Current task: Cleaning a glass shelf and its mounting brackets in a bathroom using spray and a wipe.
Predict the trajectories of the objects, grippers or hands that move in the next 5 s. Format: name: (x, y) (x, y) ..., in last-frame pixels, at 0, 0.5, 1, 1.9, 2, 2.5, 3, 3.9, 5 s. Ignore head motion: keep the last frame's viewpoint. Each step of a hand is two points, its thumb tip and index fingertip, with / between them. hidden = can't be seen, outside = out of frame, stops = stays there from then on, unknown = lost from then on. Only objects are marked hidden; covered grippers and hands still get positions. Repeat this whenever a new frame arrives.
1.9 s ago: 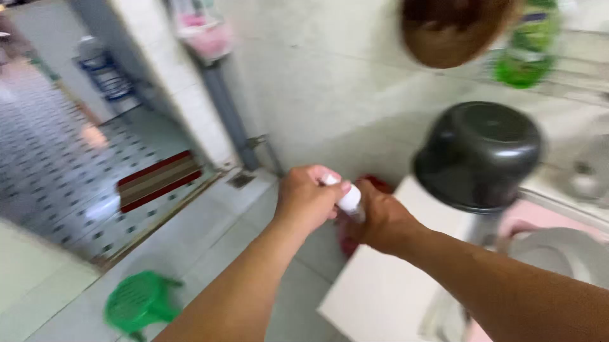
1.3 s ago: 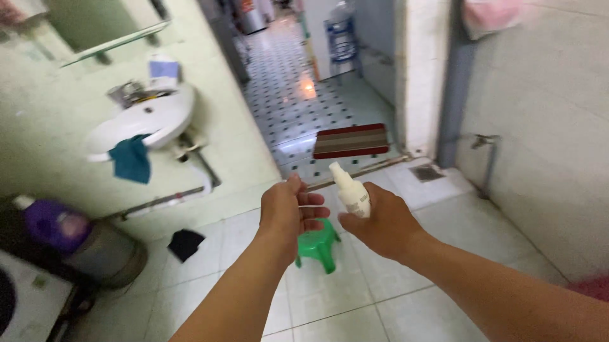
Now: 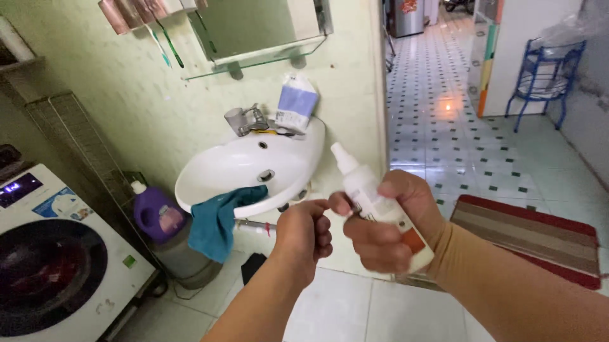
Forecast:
white spray bottle with red label: (383, 211) (335, 138) (345, 74) (318, 34) (318, 39) (317, 45) (315, 50) (294, 46) (302, 54)
left hand: (320, 212)/(333, 207) (302, 162)/(313, 158) (293, 132)/(297, 130) (242, 90)/(247, 88) (242, 92)/(246, 89) (237, 91)/(241, 90) (237, 93)/(240, 92) (279, 28)/(287, 46) (278, 7)/(291, 34)
right hand: (387, 188)/(349, 210) (315, 124)/(327, 101) (335, 79)/(341, 31) (298, 41)/(284, 20) (300, 46)/(285, 25) (302, 50)/(284, 30) (300, 55)/(282, 36) (281, 56)/(274, 3) (289, 54)/(286, 60)

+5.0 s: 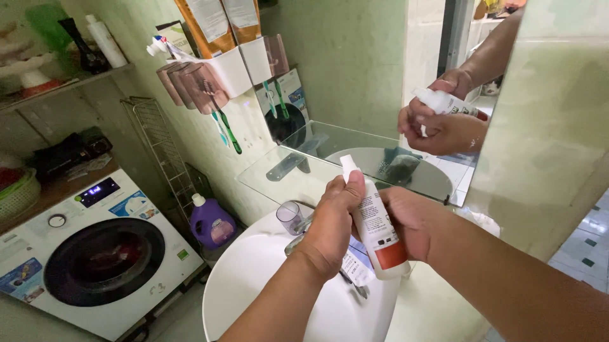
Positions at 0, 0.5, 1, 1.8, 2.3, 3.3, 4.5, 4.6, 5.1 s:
white spray bottle with red label: (375, 222) (349, 200) (315, 193) (264, 199) (268, 198) (242, 185) (254, 212) (268, 222) (313, 240)
left hand: (357, 170)/(369, 184) (326, 156)/(351, 173) (314, 157)/(295, 130) (272, 194)/(285, 155) (278, 192)/(288, 162) (256, 180)/(266, 149) (268, 202)/(280, 175) (280, 212)/(292, 186) (336, 231)/(314, 170)
right hand: (359, 200)/(352, 207) (358, 189)/(340, 205) (379, 157)/(377, 171) (408, 179)/(403, 195) (407, 183)/(400, 200) (397, 183)/(396, 202) (403, 187)/(401, 204) (406, 187)/(402, 204) (392, 204)/(381, 193)

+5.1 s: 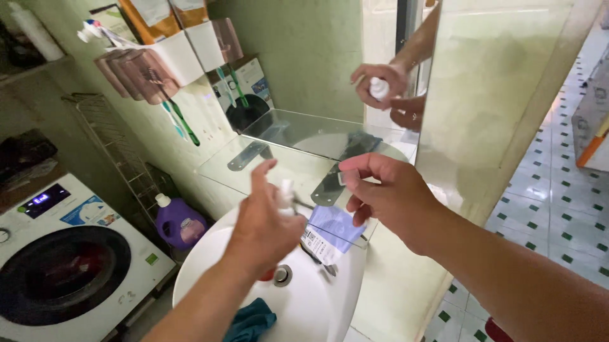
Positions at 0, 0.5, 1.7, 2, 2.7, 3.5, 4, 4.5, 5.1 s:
white spray bottle with red label: (278, 228) (289, 236) (226, 312) (241, 299) (399, 273) (407, 248) (386, 246) (363, 242) (324, 240)
small clear bottle cap: (343, 178) (325, 172) (225, 253) (217, 266) (389, 255) (404, 236) (393, 233) (369, 229) (320, 230)
blue and white wipe packet: (332, 231) (332, 231) (332, 231) (332, 231) (332, 231) (340, 227) (341, 227) (298, 232) (280, 259)
left hand: (300, 216)/(272, 157) (314, 229)/(283, 165) (260, 275)/(219, 236) (266, 255)/(219, 248) (318, 244)/(292, 225) (337, 237)/(327, 233) (316, 220)/(317, 225) (268, 233)/(270, 232) (256, 259)/(258, 258)
right hand: (351, 183)/(341, 174) (330, 171)/(321, 165) (240, 270)/(251, 243) (266, 331)/(262, 297) (396, 296)/(391, 267) (392, 274)/(399, 251) (374, 272)/(383, 255) (352, 262)/(359, 244) (327, 258)/(326, 232)

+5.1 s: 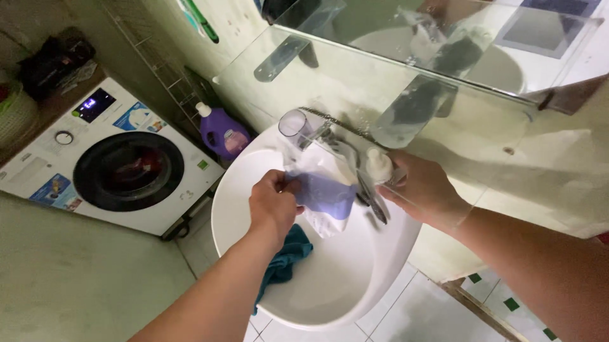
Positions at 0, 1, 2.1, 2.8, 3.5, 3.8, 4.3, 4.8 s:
white spray bottle with red label: (380, 171) (372, 159) hidden (360, 153) (368, 155) stops
small clear bottle cap: (375, 157) (366, 146) hidden (355, 137) (360, 138) stops
blue and white wipe packet: (323, 191) (326, 212) (364, 216) (339, 216) (333, 218) (331, 240) (328, 251) (332, 274)
white wipe: hidden hidden hidden hidden hidden hidden (349, 202) (397, 182)
left hand: (295, 182)/(297, 181) (297, 200)/(296, 198) (334, 196)/(338, 195) (312, 208)/(314, 210) (310, 210)/(307, 208) (308, 221)/(305, 217) (303, 237)/(298, 227) (310, 248)/(306, 241)
right hand: (377, 188)/(380, 158) (376, 182)/(390, 154) (367, 194)/(373, 177) (355, 172)/(370, 147) (407, 175)/(406, 158) (352, 200)/(352, 180) (361, 178)/(357, 179) (474, 142)/(457, 136)

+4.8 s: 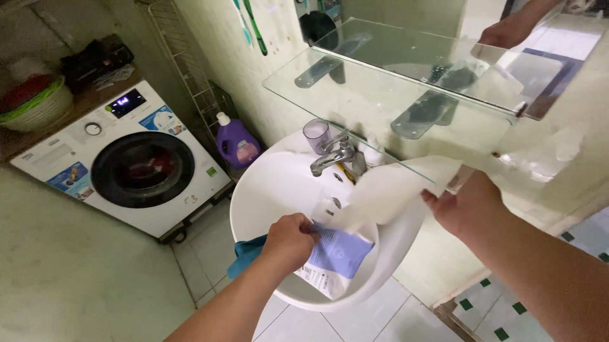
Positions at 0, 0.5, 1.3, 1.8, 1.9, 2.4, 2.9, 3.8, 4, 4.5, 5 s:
blue and white wipe packet: (336, 255) (376, 226) (396, 221) stops
white wipe: (395, 190) (450, 202) (422, 221) (353, 204) (338, 178) (381, 137) (444, 137) (309, 94) (366, 133) (322, 84) (450, 145)
left hand: (315, 237)/(312, 232) (355, 211)/(353, 210) (389, 202)/(381, 182) (343, 180)/(346, 173) (333, 161)/(340, 161) (384, 133)/(376, 111) (453, 144)/(450, 113) (308, 101)/(306, 101) (370, 128)/(366, 130) (319, 89)/(316, 89) (449, 141)/(446, 141)
right hand: (461, 160)/(447, 155) (488, 194)/(481, 188) (447, 212)/(429, 214) (416, 224)/(419, 235) (428, 224)/(428, 235) (464, 171)/(460, 187) (464, 128)/(457, 139) (469, 143)/(456, 154) (467, 142)/(454, 152) (491, 138)/(478, 141) (501, 147)/(486, 151)

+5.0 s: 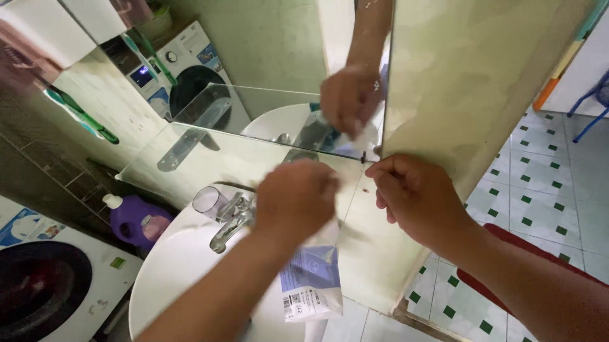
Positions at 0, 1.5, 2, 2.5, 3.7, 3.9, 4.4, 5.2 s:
white wipe: (335, 185) (345, 163) (339, 207) (311, 198) (349, 165) (345, 161) (334, 151) (344, 200)
left hand: (333, 183)/(331, 182) (339, 165)/(347, 162) (319, 206)/(331, 202) (306, 203)/(308, 205) (342, 179)/(336, 171) (316, 176)/(314, 175) (325, 168)/(329, 165) (325, 192)/(339, 188)
right hand: (377, 176)/(369, 181) (373, 186)/(363, 192) (370, 179)/(362, 183) (362, 173)/(353, 179) (379, 167)/(369, 171) (383, 168)/(374, 173) (385, 169)/(377, 176) (379, 183)/(371, 189)

